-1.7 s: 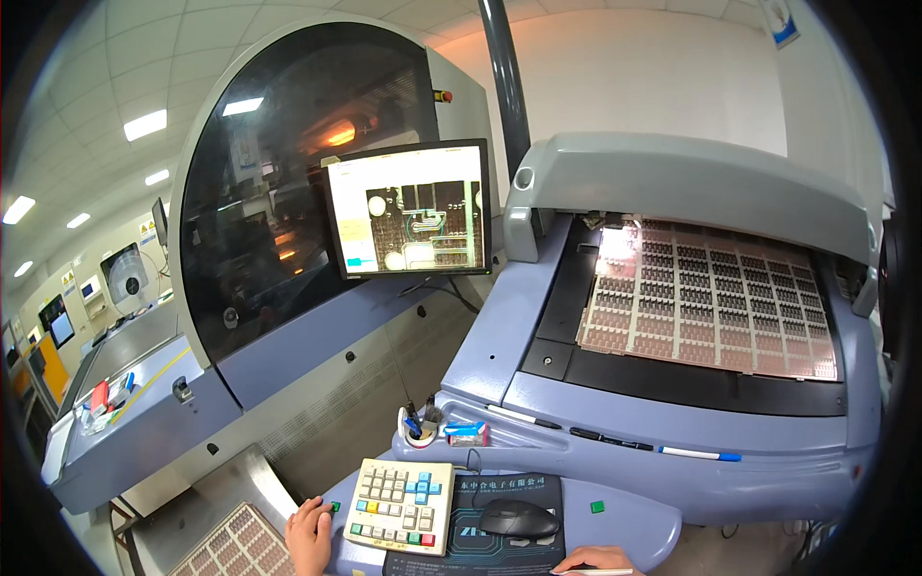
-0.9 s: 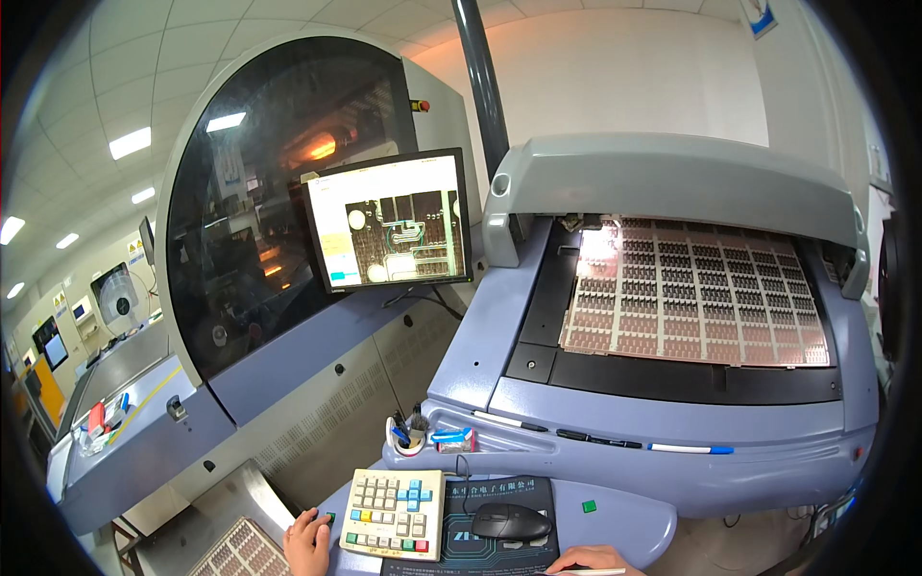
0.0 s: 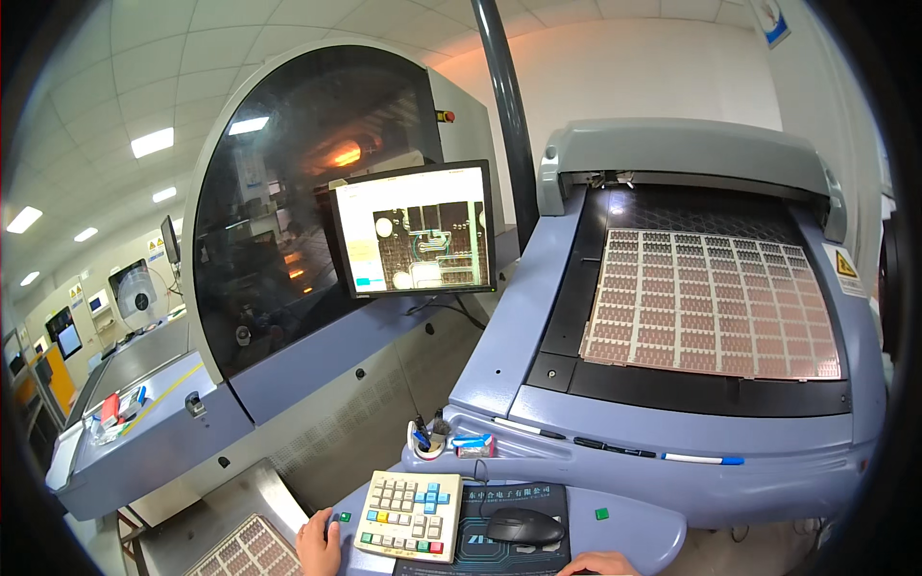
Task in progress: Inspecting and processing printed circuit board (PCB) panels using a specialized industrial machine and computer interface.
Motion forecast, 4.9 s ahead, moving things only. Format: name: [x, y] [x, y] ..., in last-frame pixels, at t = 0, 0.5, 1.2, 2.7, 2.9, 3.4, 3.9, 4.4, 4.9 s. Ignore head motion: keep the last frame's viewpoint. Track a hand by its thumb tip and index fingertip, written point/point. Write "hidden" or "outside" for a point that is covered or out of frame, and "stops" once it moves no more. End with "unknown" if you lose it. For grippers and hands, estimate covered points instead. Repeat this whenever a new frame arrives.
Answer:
copper-patterned PCB panel: [712, 301] [712, 301] [712, 301] [772, 232] [755, 272] [726, 290] [720, 299] stops
white pen: [601, 575] [600, 574] [742, 378] [857, 324] [819, 330] [786, 350] [760, 347] [752, 366] [745, 366]
left hand: [333, 526]/[326, 513] [331, 523]/[327, 511] [372, 561]/[374, 542] [775, 369]/[759, 356] [726, 328]/[738, 322] [666, 329]/[679, 329] [702, 372]/[697, 340] [653, 377]/[645, 349] [648, 376]/[640, 352]
right hand: outside outside/[561, 575] [724, 394]/[731, 373] [852, 298]/[849, 292] [814, 314]/[809, 310] [772, 355]/[782, 333] [742, 359]/[749, 342] [736, 375]/[741, 357] [731, 374]/[733, 362]

